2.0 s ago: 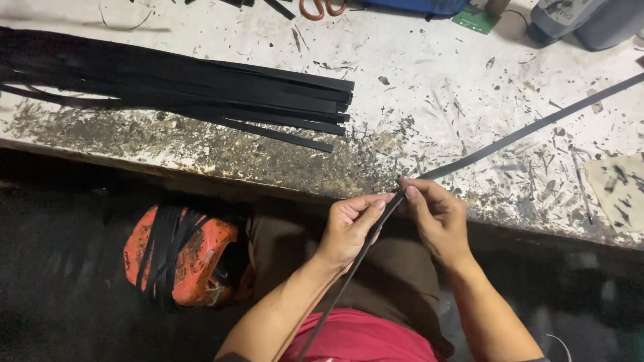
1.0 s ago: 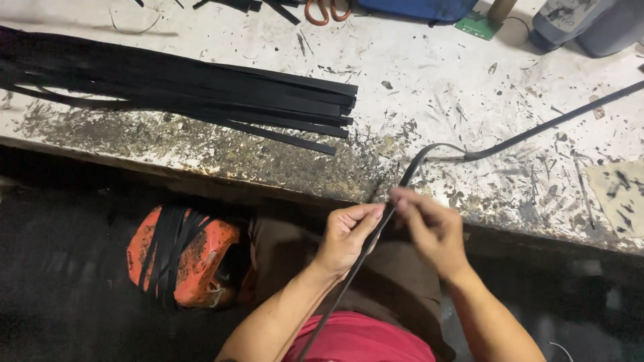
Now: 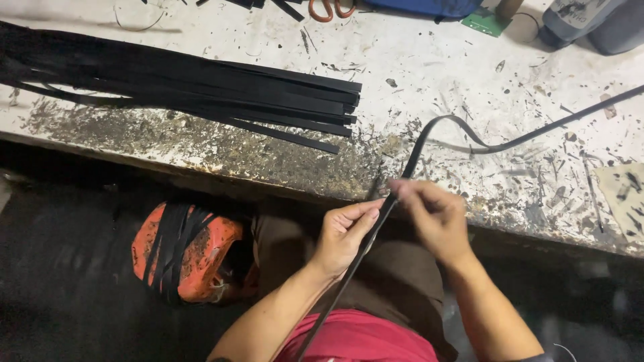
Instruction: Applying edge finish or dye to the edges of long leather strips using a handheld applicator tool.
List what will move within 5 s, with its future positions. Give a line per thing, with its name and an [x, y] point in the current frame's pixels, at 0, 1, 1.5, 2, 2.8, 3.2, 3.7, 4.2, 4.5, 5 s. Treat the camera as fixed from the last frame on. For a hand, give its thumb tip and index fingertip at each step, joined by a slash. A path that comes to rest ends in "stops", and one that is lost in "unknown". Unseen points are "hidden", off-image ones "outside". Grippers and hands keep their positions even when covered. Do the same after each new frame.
long black leather strip: [428, 128] [421, 116] [440, 100] [434, 91] [436, 94] [428, 94] [442, 77] [446, 82] [453, 91] [453, 81]
small brown applicator tool: [394, 187] [354, 248] [369, 214] [377, 200] [362, 223] [376, 212] [407, 172] [391, 196] [392, 193] [372, 213]
left hand: [378, 206]/[385, 198] [375, 206]/[383, 197] [381, 187]/[388, 180] [373, 210]/[383, 201] [373, 203]/[386, 194] [381, 201]/[390, 195] [380, 215]/[390, 205] [382, 212]/[391, 202] [377, 212]/[385, 200] [375, 211]/[386, 201]
right hand: [397, 190]/[390, 185] [364, 258]/[354, 248] [375, 218]/[369, 212] [381, 199]/[376, 194] [367, 226]/[357, 216] [380, 212]/[372, 204] [410, 171]/[407, 173] [394, 196]/[389, 189] [398, 194]/[390, 186] [378, 219]/[372, 208]

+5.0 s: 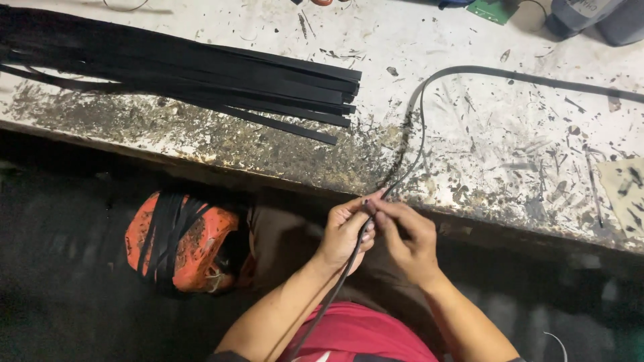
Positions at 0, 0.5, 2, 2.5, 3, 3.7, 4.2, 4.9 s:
long black leather strip: [458, 69] [461, 71] [467, 48] [469, 45] [466, 41] [461, 40] [459, 36] [456, 35]
small brown applicator tool: [370, 207] [398, 180] [402, 176] [378, 202] [367, 211] [385, 198] [385, 196] [395, 187]
left hand: [373, 204]/[384, 194] [378, 207]/[388, 199] [378, 209]/[389, 196] [378, 208]/[392, 199] [372, 211]/[386, 198] stops
right hand: [376, 213]/[370, 202] [402, 180]/[392, 174] [405, 178]/[398, 174] [380, 202]/[373, 200] [372, 212]/[366, 210] [390, 197]/[382, 196] [391, 196]/[382, 190] [404, 187]/[394, 183]

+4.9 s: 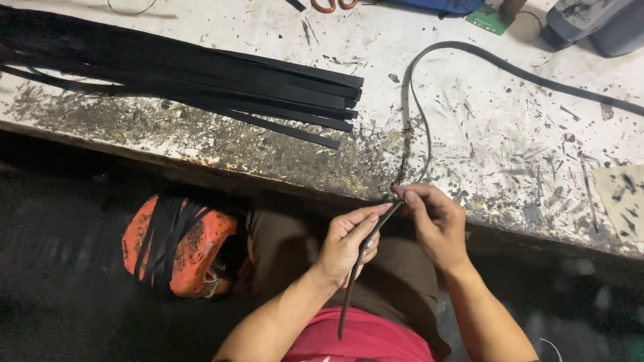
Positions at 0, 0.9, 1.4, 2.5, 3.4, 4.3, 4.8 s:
small brown applicator tool: [399, 191] [379, 213] [374, 208] [367, 227] [361, 244] [357, 255] [365, 249]
left hand: [377, 217]/[389, 206] [376, 216]/[388, 209] [374, 213]/[385, 204] [376, 206]/[384, 197] [373, 208]/[379, 195] stops
right hand: [408, 191]/[398, 187] [379, 214]/[373, 206] [379, 210]/[369, 207] [373, 228]/[365, 225] [378, 259]/[368, 244] [379, 266]/[363, 256] [383, 259]/[373, 250]

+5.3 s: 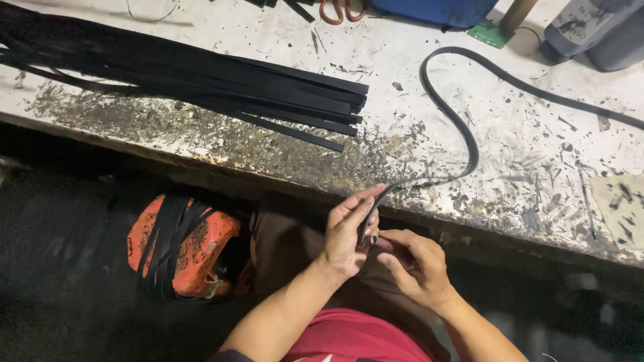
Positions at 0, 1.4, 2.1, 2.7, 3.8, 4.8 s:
small brown applicator tool: [382, 243] [400, 194] [365, 251] [388, 231] [409, 209] [439, 185]
left hand: [373, 201]/[382, 186] [373, 198]/[384, 214] [368, 197]/[371, 213] [374, 202]/[375, 217] [391, 217]/[395, 231] [388, 173]/[387, 179]
right hand: [380, 257]/[383, 236] [403, 203]/[399, 184] [383, 261]/[362, 250] [386, 235]/[381, 213] [399, 212]/[402, 220] [430, 190]/[431, 197]

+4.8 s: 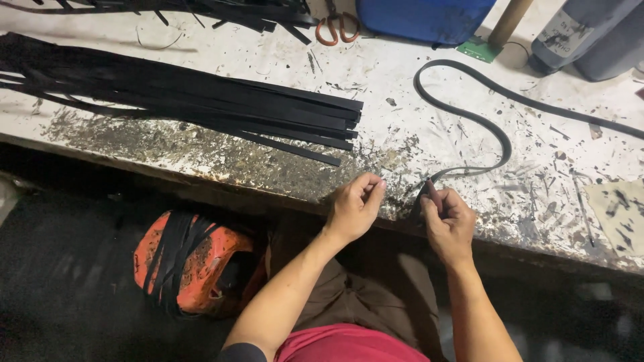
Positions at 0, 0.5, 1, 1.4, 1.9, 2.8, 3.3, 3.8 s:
long black leather strip: [447, 63] [461, 53] [463, 49] [464, 46] [452, 49] [441, 113] [234, 326] [364, 295]
small brown applicator tool: [434, 195] [433, 196] [436, 190] [478, 183] [451, 193] [385, 182] [404, 194] [427, 208]
left hand: [383, 185]/[382, 191] [410, 191]/[407, 182] [432, 211]/[424, 181] [414, 210]/[427, 201] [377, 213]/[398, 195] [213, 252]/[239, 245] [211, 201]/[274, 163] [396, 212]/[405, 197]
right hand: [426, 200]/[427, 207] [427, 199]/[428, 206] [428, 191]/[427, 202] [455, 179]/[463, 184] [420, 188]/[430, 177] [387, 179]/[381, 163] outside [398, 212]/[397, 203]

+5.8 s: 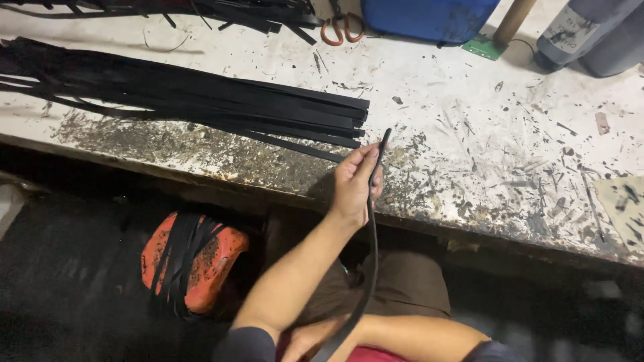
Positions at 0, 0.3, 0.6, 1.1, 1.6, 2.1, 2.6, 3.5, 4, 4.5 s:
long black leather strip: [372, 271] [376, 293] [380, 307] [386, 313] [386, 311] [384, 309] [379, 309] [380, 311] [383, 310] [377, 309]
small brown applicator tool: hidden hidden [413, 216] [376, 216] [386, 205] [382, 210] [416, 179] [413, 185] [387, 194] [422, 182]
left hand: [376, 153]/[384, 148] [373, 188]/[380, 175] [378, 198]/[385, 187] [377, 199]/[386, 190] [376, 202]/[384, 194] [373, 203]/[383, 196] stops
right hand: outside [389, 270]/[388, 286] [409, 225]/[412, 203] [392, 218]/[381, 212] [400, 212]/[386, 204] [402, 213]/[388, 204] [415, 199]/[405, 188] [415, 194]/[409, 179] [404, 198]/[392, 191] [408, 184]/[408, 172]

